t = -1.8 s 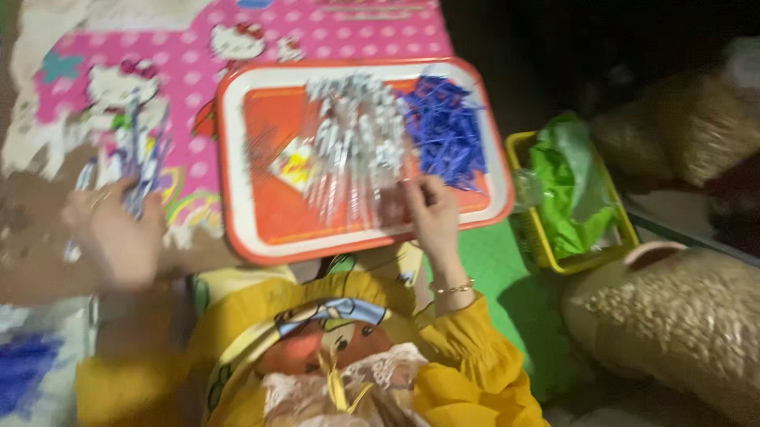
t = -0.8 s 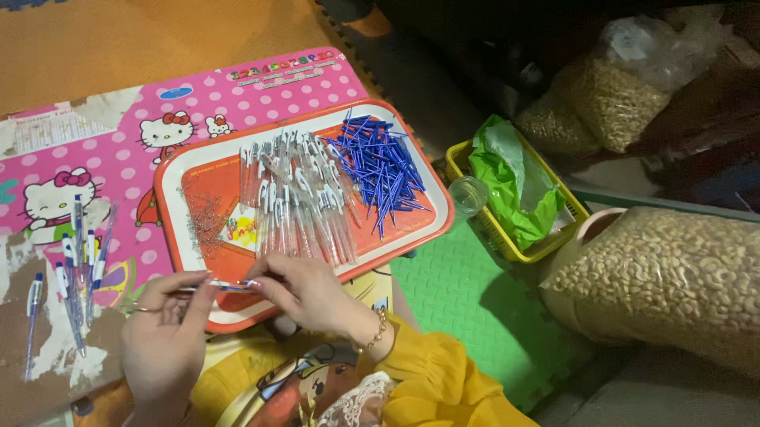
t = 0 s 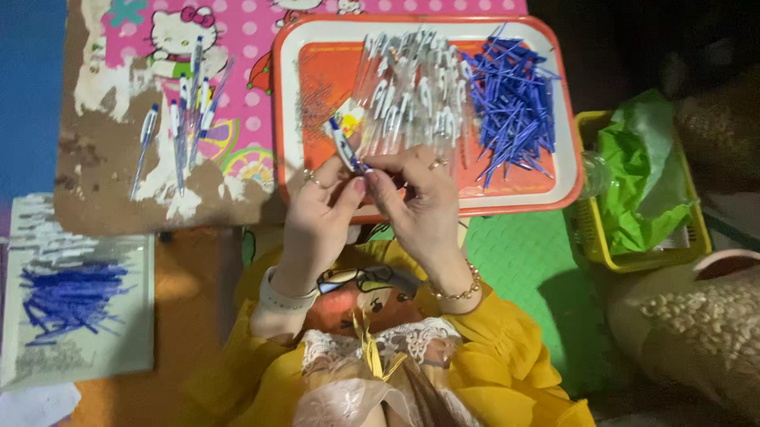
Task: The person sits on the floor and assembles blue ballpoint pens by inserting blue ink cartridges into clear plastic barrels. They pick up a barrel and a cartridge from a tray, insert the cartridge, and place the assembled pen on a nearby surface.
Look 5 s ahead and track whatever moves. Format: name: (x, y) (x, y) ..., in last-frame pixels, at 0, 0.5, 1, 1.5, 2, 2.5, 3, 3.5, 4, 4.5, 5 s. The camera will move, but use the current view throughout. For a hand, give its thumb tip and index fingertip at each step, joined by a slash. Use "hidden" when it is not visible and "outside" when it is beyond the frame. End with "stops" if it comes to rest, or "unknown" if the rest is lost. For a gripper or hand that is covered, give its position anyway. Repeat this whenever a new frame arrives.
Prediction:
clear pen barrel with white clip: (351, 160) (357, 172) (357, 167) (361, 178) (360, 186) (364, 181) (348, 181) (321, 164) (314, 167) (314, 149) (357, 99)
blue ink cartridge: hidden hidden hidden hidden hidden hidden hidden (391, 149) (419, 99) (503, 57) (418, 97)
left hand: (367, 183)/(363, 142) (359, 189)/(352, 155) (353, 183)/(349, 150) (365, 198)/(355, 161) (364, 206)/(355, 168) (366, 203)/(358, 167) (337, 199)/(352, 183) (314, 178)/(328, 166) (305, 186)/(319, 172) (305, 160)/(315, 141) (350, 103)/(362, 94)
right hand: (368, 173)/(367, 159) (371, 176)/(367, 165) (368, 174)/(363, 168) (371, 181)/(367, 172) (370, 185)/(367, 179) (367, 190)/(365, 184) (387, 131)/(384, 141) (401, 132)/(392, 131) (439, 77)/(441, 93) (486, 44)/(490, 62) (416, 86)/(399, 89)

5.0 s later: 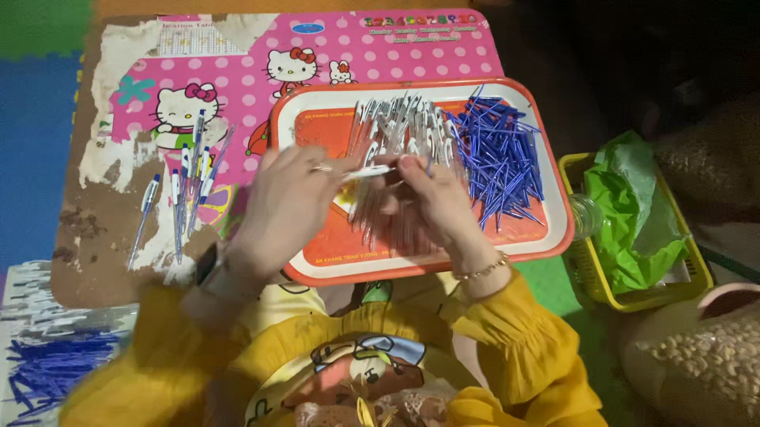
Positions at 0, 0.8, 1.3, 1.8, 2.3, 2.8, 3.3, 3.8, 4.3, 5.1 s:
clear pen barrel with white clip: (347, 173) (264, 168) (332, 194) hidden hidden hidden hidden hidden hidden hidden
blue ink cartridge: (404, 167) (339, 165) (490, 227) (482, 214) hidden hidden hidden hidden hidden hidden
clear pen barrel with white clip: (216, 166) (216, 166) (216, 166) (216, 166) (216, 166) (206, 174) (307, 234) (317, 236) (328, 250) (336, 246)
left hand: (340, 178)/(351, 169) (261, 178)/(268, 164) (332, 219)/(345, 198) (413, 180)/(412, 149) (324, 190)/(325, 177) (210, 199)/(195, 195) (262, 246)/(253, 233) (321, 238)/(324, 234) (338, 255)/(331, 236) (336, 257)/(332, 234)
right hand: (402, 158)/(386, 161) (323, 179)/(315, 169) (479, 220)/(480, 211) (470, 218)/(483, 202) (471, 210)/(479, 200) (475, 215)/(474, 205) (346, 262)/(329, 254) (356, 255)/(343, 244) (340, 255)/(338, 244) (347, 253)/(342, 246)

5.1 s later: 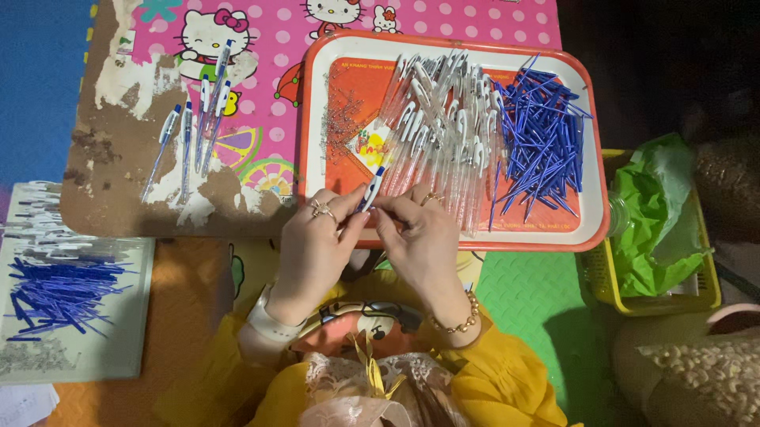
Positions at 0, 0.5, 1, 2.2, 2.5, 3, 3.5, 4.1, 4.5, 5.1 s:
clear pen barrel with white clip: (365, 204) (360, 202) (357, 213) (345, 204) (350, 172) (319, 174) (305, 152) (300, 116) (374, 153) (372, 137)
blue ink cartridge: hidden hidden hidden (450, 159) (389, 187) (416, 172) (415, 175) (465, 183) (471, 146) (441, 230)
left hand: (363, 216)/(363, 191) (358, 215)/(357, 189) (351, 217)/(365, 204) (323, 215)/(341, 207) (359, 171)/(294, 195) (305, 178)/(288, 180) (294, 161)/(292, 150) (297, 117)/(279, 113) (349, 182)/(370, 152) (354, 173)/(371, 148)
right hand: (376, 213)/(373, 205) (370, 213)/(365, 203) (387, 181)/(380, 198) (467, 145)/(446, 145) (404, 168)/(379, 175) (407, 174)/(406, 178) (425, 175)/(423, 173) (468, 188)/(464, 182) (457, 154)/(462, 158) (417, 206)/(421, 193)

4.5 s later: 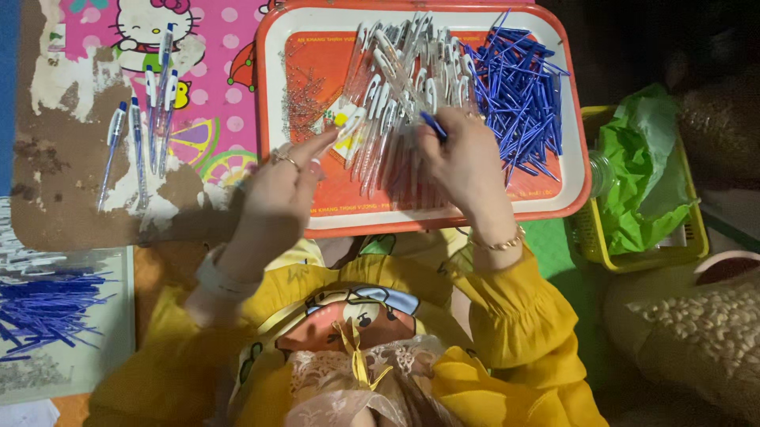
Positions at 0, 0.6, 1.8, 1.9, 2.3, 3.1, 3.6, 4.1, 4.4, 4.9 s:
clear pen barrel with white clip: (337, 135) (332, 118) (349, 100) (350, 101) (350, 101) hidden hidden hidden hidden hidden
blue ink cartridge: (427, 121) (400, 218) (400, 218) (400, 218) (427, 218) (406, 196) (386, 191) (455, 202) (485, 194) (477, 212)
left hand: (314, 170)/(334, 134) (317, 160)/(333, 131) (404, 163)/(385, 154) (405, 164)/(389, 156) (403, 188)/(397, 167) (313, 209)/(308, 202) (363, 169)/(358, 135) (383, 178)/(380, 133) (397, 180)/(396, 133) (264, 228)/(258, 204)
right hand: (427, 129)/(434, 132) (392, 187)/(395, 173) (410, 230)/(419, 214) (421, 229)/(427, 214) (431, 227)/(438, 217) (396, 206)/(410, 192) (410, 201)/(423, 193) (484, 217)/(501, 219) (503, 185)/(508, 178) (491, 208)/(492, 200)

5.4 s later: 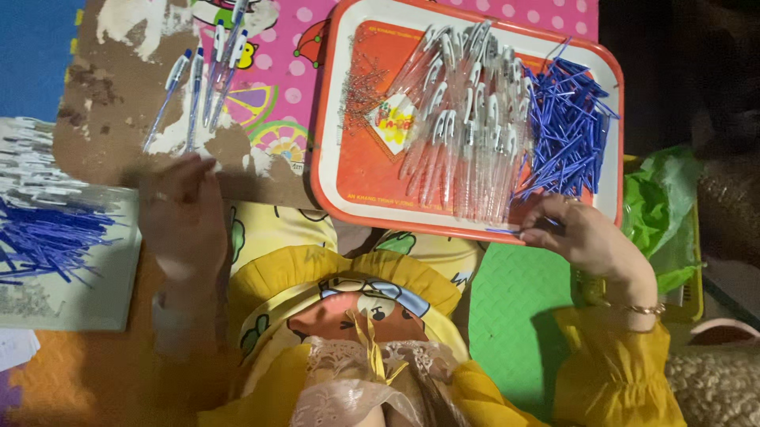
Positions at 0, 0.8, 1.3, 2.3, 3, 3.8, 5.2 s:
clear pen barrel with white clip: (228, 77) (291, 68) (400, 110) (415, 134) (414, 120) (376, 150) (472, 125)
blue ink cartridge: hidden hidden hidden hidden hidden (465, 149) (641, 205)
left hand: (207, 173)/(211, 161) (290, 110)/(293, 68) (396, 138)/(398, 121) (402, 151)/(409, 131) (393, 139)/(404, 126) (368, 164)/(371, 159) (463, 173)/(481, 132)
right hand: (522, 239)/(524, 233) (527, 138)/(504, 129) (422, 136)/(420, 121) (428, 140)/(432, 130) (442, 133)/(436, 121) (535, 148)/(506, 137) (682, 234)/(652, 200)

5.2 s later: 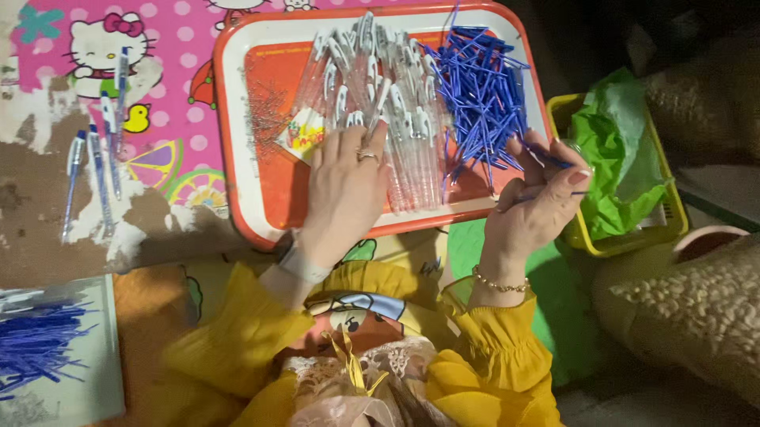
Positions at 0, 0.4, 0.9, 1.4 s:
clear pen barrel with white clip: (374, 125) (363, 154) hidden hidden
blue ink cartridge: (546, 158) (514, 104) hidden hidden
left hand: (383, 172)/(384, 128) (342, 201)/(341, 170) (110, 229)/(101, 210) (117, 96)/(108, 74)
right hand: (587, 176)/(557, 149) (549, 101)/(524, 93) (460, 133)/(442, 119) (387, 171)/(377, 158)

